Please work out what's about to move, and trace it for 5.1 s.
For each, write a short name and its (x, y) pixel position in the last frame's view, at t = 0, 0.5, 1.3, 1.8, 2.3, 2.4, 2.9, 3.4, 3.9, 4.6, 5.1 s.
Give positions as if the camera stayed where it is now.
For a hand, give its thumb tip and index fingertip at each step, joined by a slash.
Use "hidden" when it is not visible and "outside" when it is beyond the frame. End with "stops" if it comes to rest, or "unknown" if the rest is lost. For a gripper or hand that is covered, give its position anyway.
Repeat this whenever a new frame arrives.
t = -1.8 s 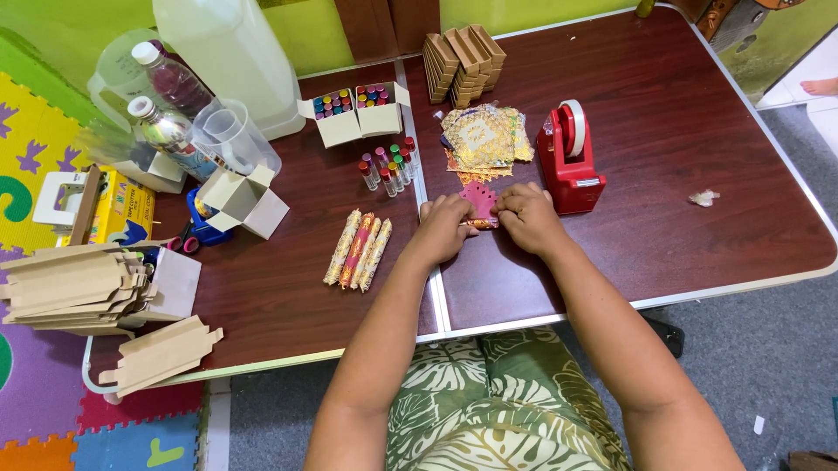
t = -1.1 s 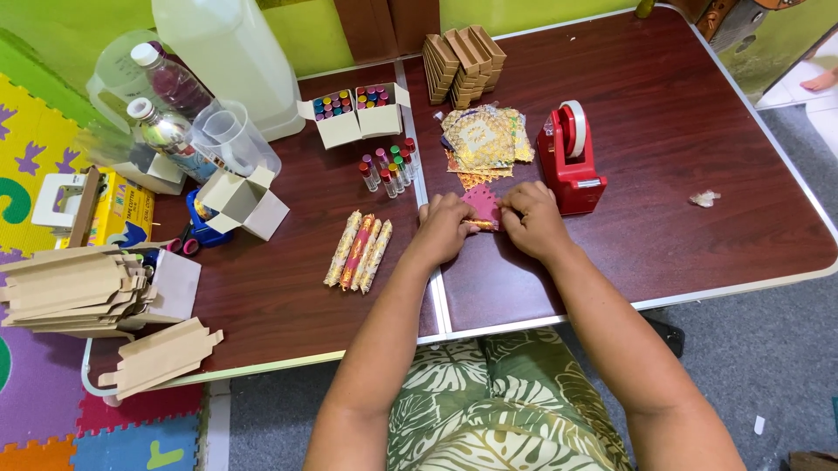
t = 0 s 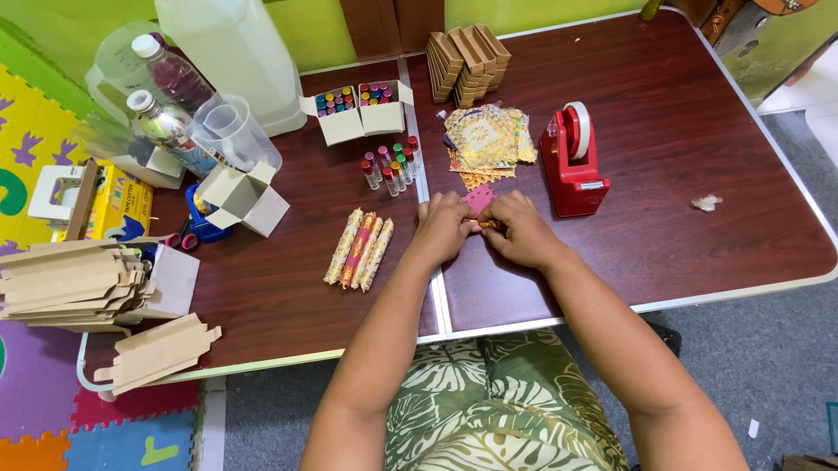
right hand: (486, 236)/(483, 223) (486, 239)/(485, 224) (481, 230)/(485, 223) (482, 227)/(485, 223) (484, 223)/(484, 214) (484, 224)/(483, 210) (485, 221)/(486, 216) (485, 218)/(488, 215) (490, 210)/(488, 209) (488, 227)/(489, 220) (487, 224)/(488, 220)

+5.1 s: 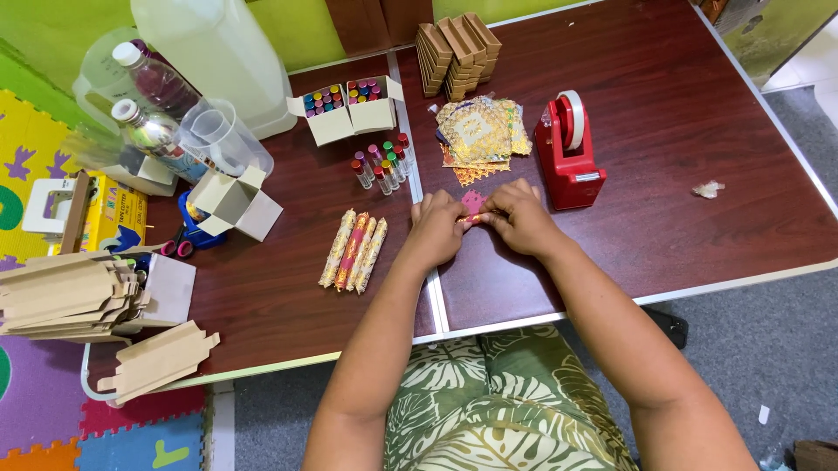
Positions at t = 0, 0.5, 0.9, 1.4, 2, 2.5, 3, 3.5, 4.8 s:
pink and orange patterned paper wrapper roll: (471, 212) (473, 211) (474, 208) (473, 208) (472, 209) (472, 209) (471, 206) (471, 203) (473, 184)
left hand: (468, 226)/(466, 219) (470, 229)/(468, 212) (471, 223)/(471, 213) (469, 222)/(468, 210) (469, 224)/(467, 211) (467, 226)/(463, 213) (464, 219)/(463, 209) (465, 213)/(463, 206) (467, 195)/(439, 174)
right hand: (482, 219)/(483, 215) (484, 213)/(486, 211) (485, 212)/(486, 211) (487, 215)/(487, 209) (485, 219)/(486, 211) (483, 215)/(484, 209) (483, 209)/(481, 202) (482, 214)/(477, 194) (490, 198)/(492, 189)

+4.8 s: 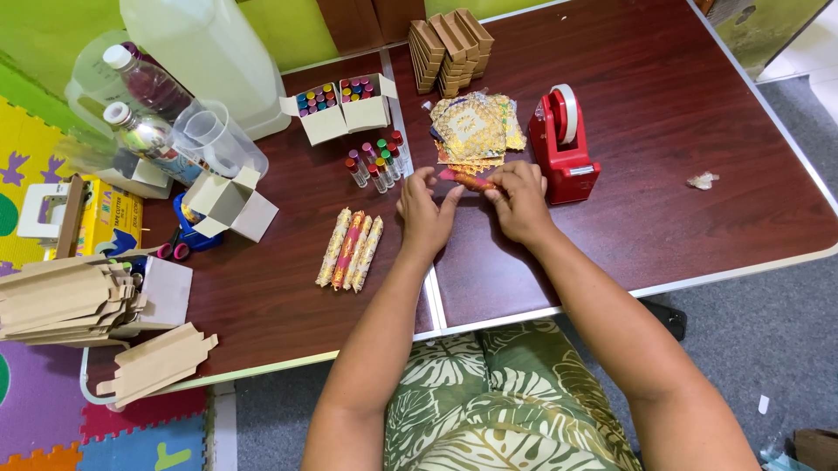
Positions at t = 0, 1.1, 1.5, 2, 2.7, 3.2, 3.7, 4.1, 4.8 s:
pink and orange patterned paper wrapper roll: (469, 181) (474, 189) (474, 198) (466, 195) (467, 193) (485, 175) (468, 205) (471, 199) (475, 196)
left hand: (462, 192)/(434, 171) (473, 196)/(463, 199) (478, 199)/(478, 183) (470, 196)/(466, 186) (484, 199)/(467, 192) (459, 178)/(463, 190) (469, 186)/(475, 197) (470, 197)/(474, 190) (477, 202)/(472, 185)
right hand: (486, 194)/(488, 185) (482, 201)/(479, 202) (481, 201)/(474, 216) (483, 203)/(475, 186) (475, 203)/(475, 191) (480, 194)/(479, 181) (486, 192)/(481, 188) (491, 190)/(473, 190) (479, 199)/(483, 201)

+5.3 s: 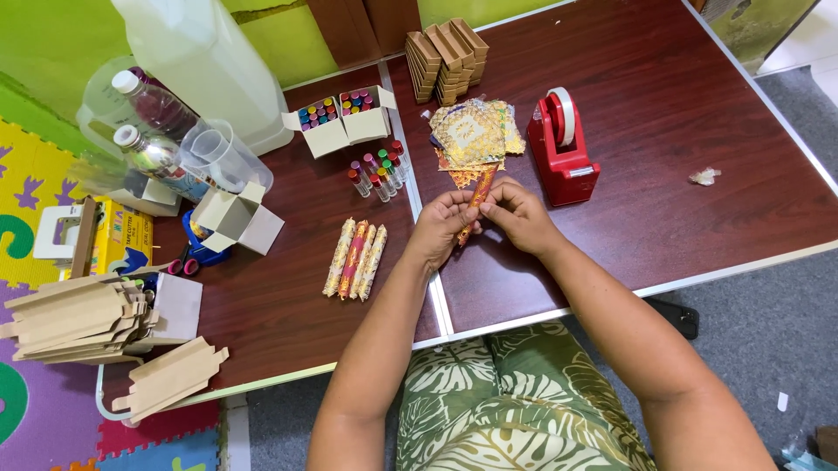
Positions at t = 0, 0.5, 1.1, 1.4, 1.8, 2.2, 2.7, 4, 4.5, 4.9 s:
pink and orange patterned paper wrapper roll: (477, 204) (476, 205) (466, 207) (466, 207) (468, 207) (468, 207) (469, 207) (468, 207) (466, 206) (458, 202)
left hand: (477, 208)/(474, 195) (475, 213)/(474, 199) (468, 214)/(468, 202) (466, 213)/(467, 201) (467, 213)/(468, 201) (469, 213)/(468, 202) (469, 214)/(469, 202) (468, 212)/(468, 200) (465, 212)/(467, 200) (459, 205)/(460, 193)
right hand: (480, 208)/(485, 211) (478, 211)/(483, 212) (490, 195)/(488, 197) (554, 158)/(553, 153) (588, 149)/(587, 159) (582, 164)/(581, 163) (590, 164)/(589, 161) (585, 183)/(586, 187) (555, 216)/(556, 215) (477, 178)/(477, 177)

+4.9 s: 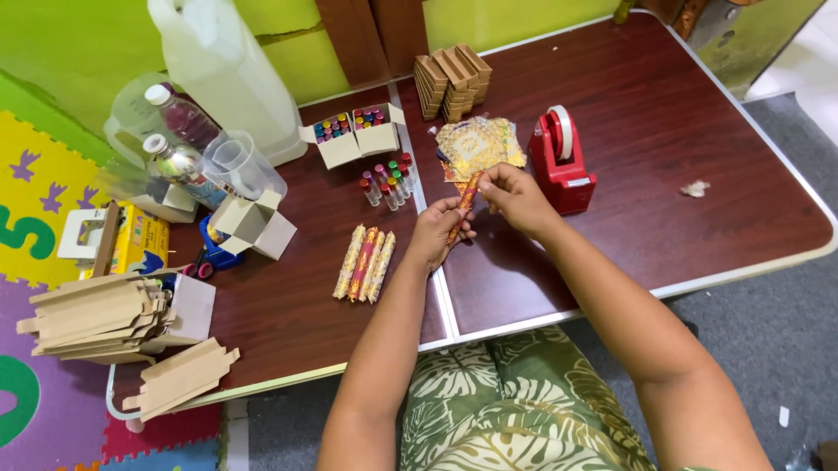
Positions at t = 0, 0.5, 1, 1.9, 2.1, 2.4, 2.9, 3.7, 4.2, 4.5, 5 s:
right hand: (482, 185)/(482, 183) (475, 203)/(469, 195) (474, 208)/(476, 174) (476, 206)/(477, 177) (474, 206)/(479, 176) (473, 205)/(487, 167) (471, 205)/(490, 172) (472, 213)/(477, 177) (471, 212)/(476, 181) (479, 196)/(481, 179) (470, 207)/(471, 206)

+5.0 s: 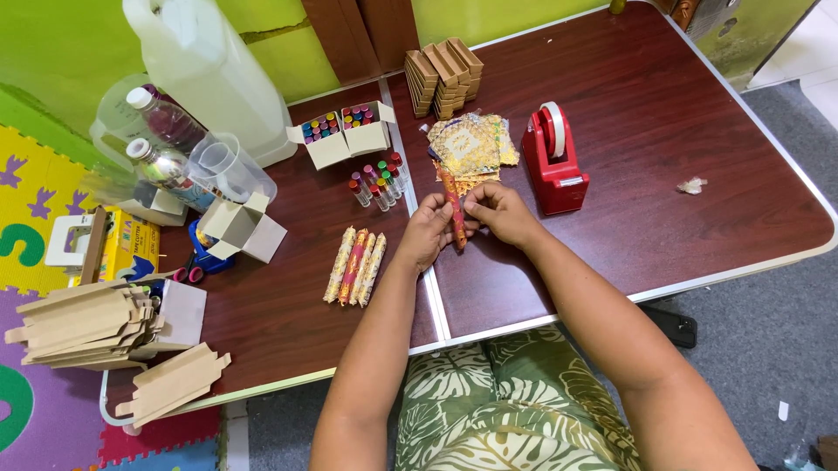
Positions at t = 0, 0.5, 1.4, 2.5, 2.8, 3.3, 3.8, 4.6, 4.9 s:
right hand: (460, 210)/(461, 208) (468, 197)/(466, 200) (468, 206)/(470, 210) (470, 204)/(474, 209) (469, 200)/(471, 204) (466, 205)/(470, 188) (464, 208)/(462, 196) stops

